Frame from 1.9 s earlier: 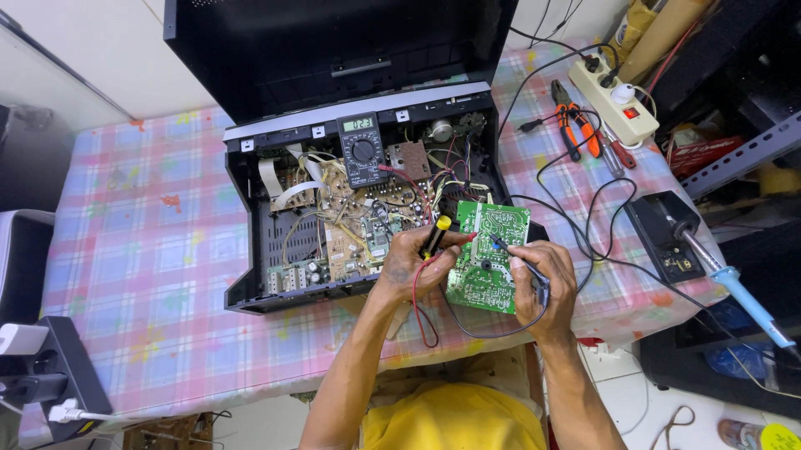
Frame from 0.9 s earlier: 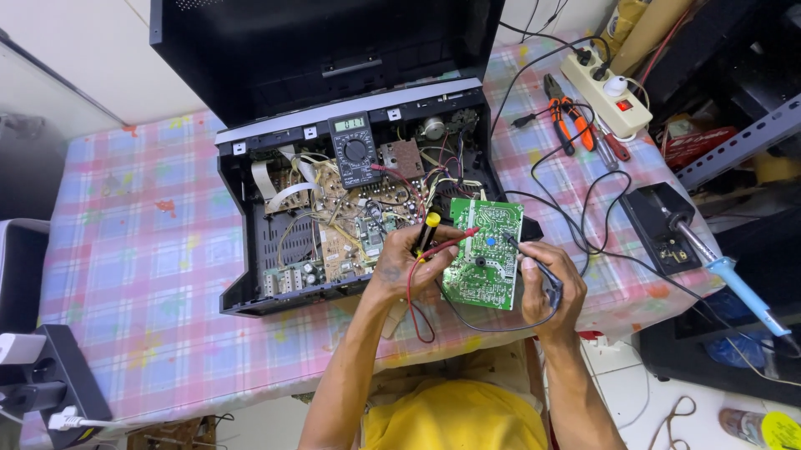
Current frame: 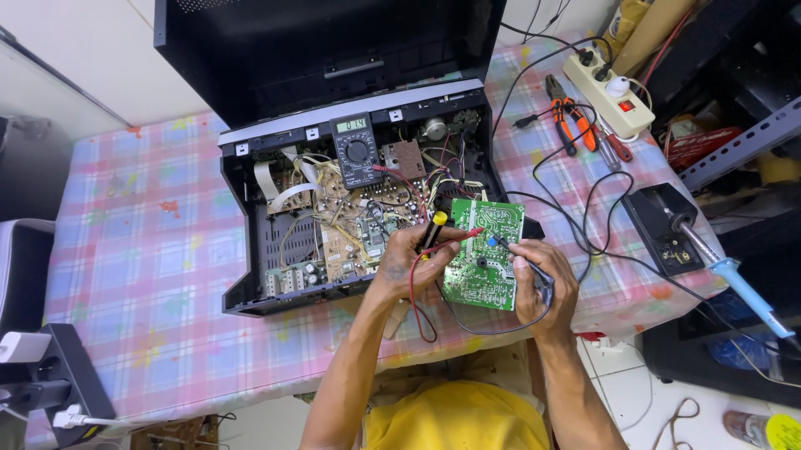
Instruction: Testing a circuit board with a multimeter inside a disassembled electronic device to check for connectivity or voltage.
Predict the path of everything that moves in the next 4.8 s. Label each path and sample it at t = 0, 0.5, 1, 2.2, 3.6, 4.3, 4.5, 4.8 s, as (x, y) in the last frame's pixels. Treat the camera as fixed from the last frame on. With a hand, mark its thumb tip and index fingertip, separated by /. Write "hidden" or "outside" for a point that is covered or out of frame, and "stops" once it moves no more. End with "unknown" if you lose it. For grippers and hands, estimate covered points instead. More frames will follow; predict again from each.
black multimeter probe: (527, 261) (528, 260) (529, 258) (539, 262) (535, 263) (544, 264) (548, 268) (551, 265)
right hand: (519, 256)/(511, 250) (520, 253)/(511, 249) (518, 254)/(509, 249) (530, 255)/(520, 250) (527, 255)/(517, 251) (538, 258)/(527, 252) (545, 262)/(533, 258) (550, 262)/(543, 257)

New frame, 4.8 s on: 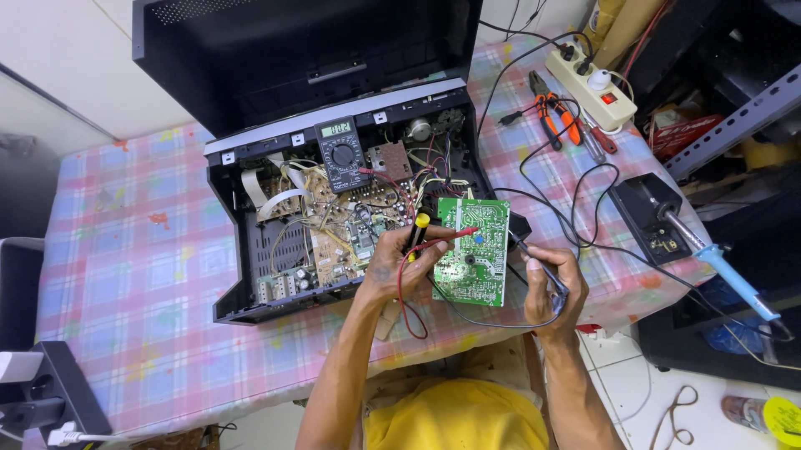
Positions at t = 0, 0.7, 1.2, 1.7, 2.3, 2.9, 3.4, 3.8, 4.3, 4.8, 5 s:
right hand: (535, 257)/(529, 252) (533, 251)/(527, 246) (534, 253)/(528, 247) (542, 257)/(536, 243) (541, 257)/(535, 243) (537, 255)/(532, 241) (534, 258)/(529, 245) (533, 258)/(528, 245) (533, 256)/(527, 243) (535, 248)/(528, 236) (534, 246)/(527, 236)

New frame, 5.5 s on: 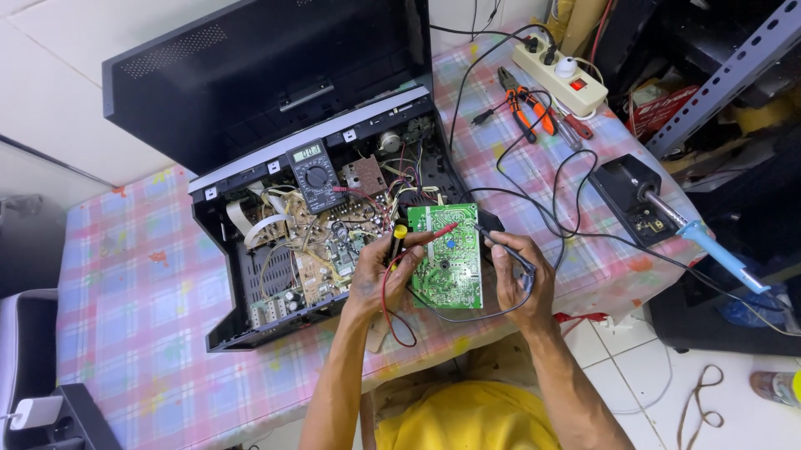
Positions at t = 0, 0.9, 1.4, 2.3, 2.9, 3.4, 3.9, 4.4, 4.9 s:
red multimeter probe: (436, 234) (437, 234) (438, 235) (434, 235) (436, 237) (436, 238) (419, 238) stops
black and yellow screwdriver: (394, 246) (399, 246) (399, 246) (393, 246) (397, 247) (397, 248) (375, 242) stops
left hand: (421, 251)/(428, 236) (425, 253)/(430, 238) (424, 252)/(430, 239) (420, 252)/(427, 238) (421, 255)/(428, 242) (421, 255)/(428, 241) (405, 248)/(412, 234) stops
right hand: (496, 246)/(490, 238) (488, 247)/(483, 240) (488, 247)/(481, 241) (489, 245)/(482, 238) (487, 243)/(481, 235) (485, 244)/(480, 237) (487, 246)/(480, 240) (485, 252)/(477, 247) (481, 255)/(473, 251)

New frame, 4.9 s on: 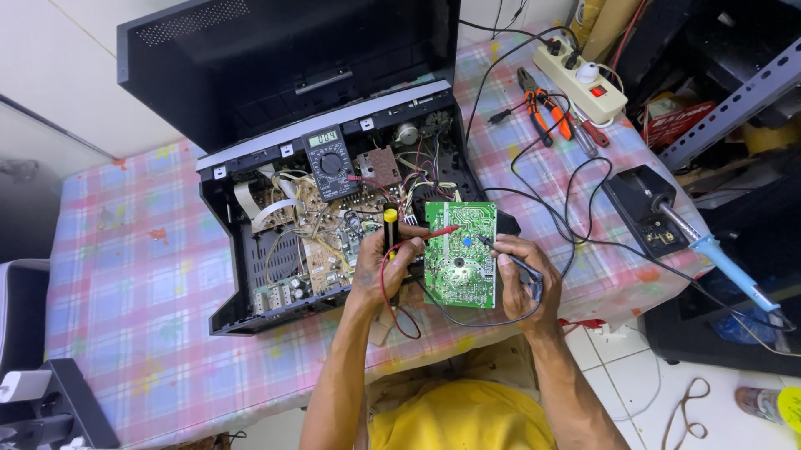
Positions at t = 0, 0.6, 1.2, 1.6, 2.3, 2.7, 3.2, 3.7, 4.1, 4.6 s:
black multimeter probe: (516, 259) (514, 259) (514, 258) (513, 259) (503, 257) (503, 255) (504, 255) (504, 254) (497, 254) (496, 254)
black and yellow screwdriver: (390, 231) (398, 234) (398, 235) (398, 235) (387, 231) (387, 231) (388, 232) (375, 231) stops
right hand: (501, 254)/(493, 250) (498, 254)/(491, 249) (497, 254)/(489, 250) (498, 253)/(490, 249) (492, 252)/(485, 246) (491, 252)/(483, 248) (491, 253)/(483, 248) (490, 252)/(484, 246) (485, 251)/(478, 246) (483, 252)/(477, 246)

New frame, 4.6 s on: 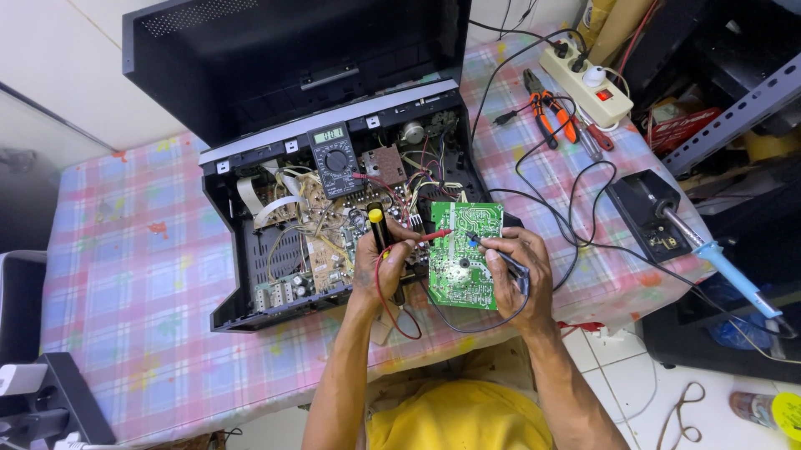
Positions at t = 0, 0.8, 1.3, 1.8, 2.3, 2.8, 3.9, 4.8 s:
black multimeter probe: (503, 255) (503, 255) (503, 256) (503, 255) (503, 252) (504, 255) (503, 255) (519, 257)
right hand: (490, 253)/(483, 247) (491, 253)/(483, 249) (491, 253)/(483, 249) (491, 255)/(484, 248) (493, 252)/(486, 244) (491, 254)/(483, 248) (491, 255)/(482, 249) (507, 251)/(498, 247)

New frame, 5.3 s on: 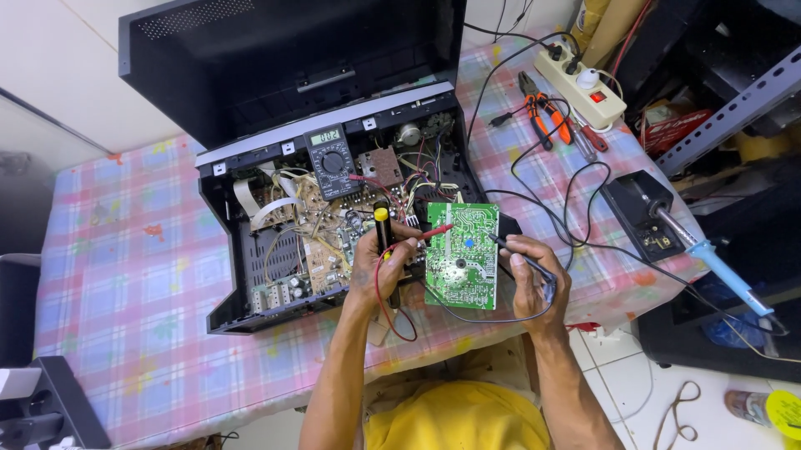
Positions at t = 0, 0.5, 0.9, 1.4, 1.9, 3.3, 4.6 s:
red multimeter probe: (431, 233) (447, 233) (437, 235) (425, 236) (421, 241) (408, 306) (414, 181)
black multimeter probe: (526, 259) (529, 261) (532, 264) (460, 316) (433, 329) (411, 327) (412, 202)
black and yellow screwdriver: (383, 230) (398, 234) (386, 233) (369, 236) (388, 288) (378, 361) (385, 222)
left hand: (414, 240)/(419, 231) (431, 245)/(436, 232) (419, 240)/(424, 230) (397, 238)/(406, 238) (415, 280)/(411, 262) (399, 347)/(394, 336) (407, 223)/(407, 203)
right hand: (518, 252)/(508, 246) (518, 257)/(509, 251) (522, 258)/(514, 254) (457, 328)/(452, 310) (443, 343)/(430, 306) (418, 351)/(400, 338) (569, 139)/(570, 128)

